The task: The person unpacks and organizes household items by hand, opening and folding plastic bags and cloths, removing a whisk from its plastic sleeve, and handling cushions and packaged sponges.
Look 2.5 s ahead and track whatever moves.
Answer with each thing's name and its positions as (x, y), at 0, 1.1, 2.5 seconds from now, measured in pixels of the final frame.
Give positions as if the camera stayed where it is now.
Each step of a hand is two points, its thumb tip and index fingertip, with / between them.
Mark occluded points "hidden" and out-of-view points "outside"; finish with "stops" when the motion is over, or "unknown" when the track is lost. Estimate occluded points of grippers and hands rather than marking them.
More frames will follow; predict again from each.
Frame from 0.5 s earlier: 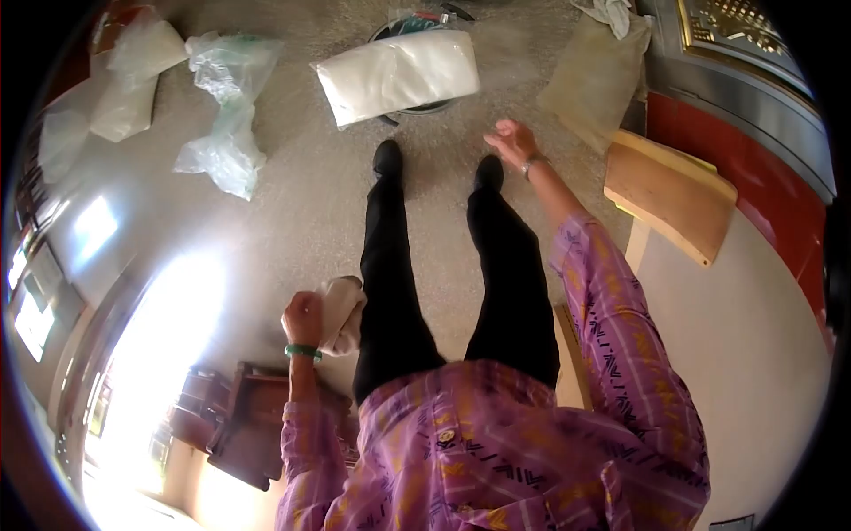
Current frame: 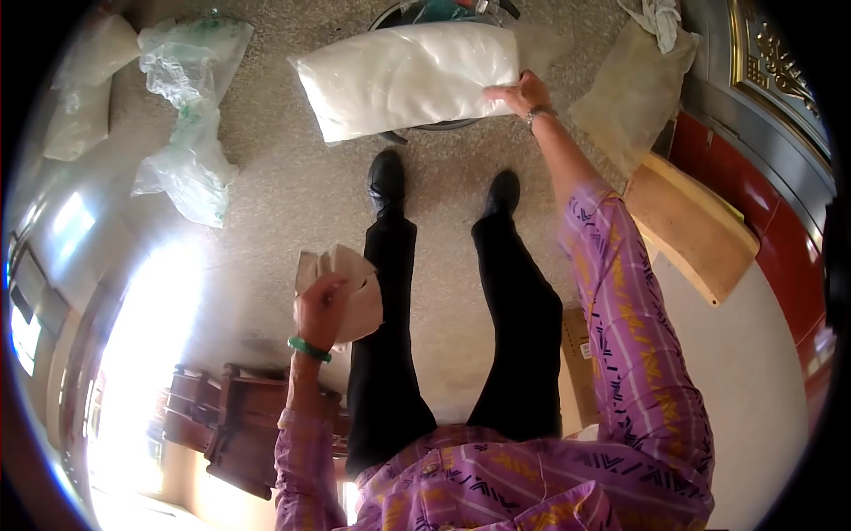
white cushion in clear plastic wrap: (410, 77) (400, 237) (419, 286)
beige cloth: (351, 295) (447, 311) (465, 361)
clear bag of teal and green sponges: (441, 11) (441, 11) (671, 237)
left hand: (344, 287)/(343, 279) (405, 267)/(404, 254) (451, 317)/(430, 284)
right hand: (486, 92)/(514, 82) (473, 86)/(484, 95) (665, 231)/(676, 197)

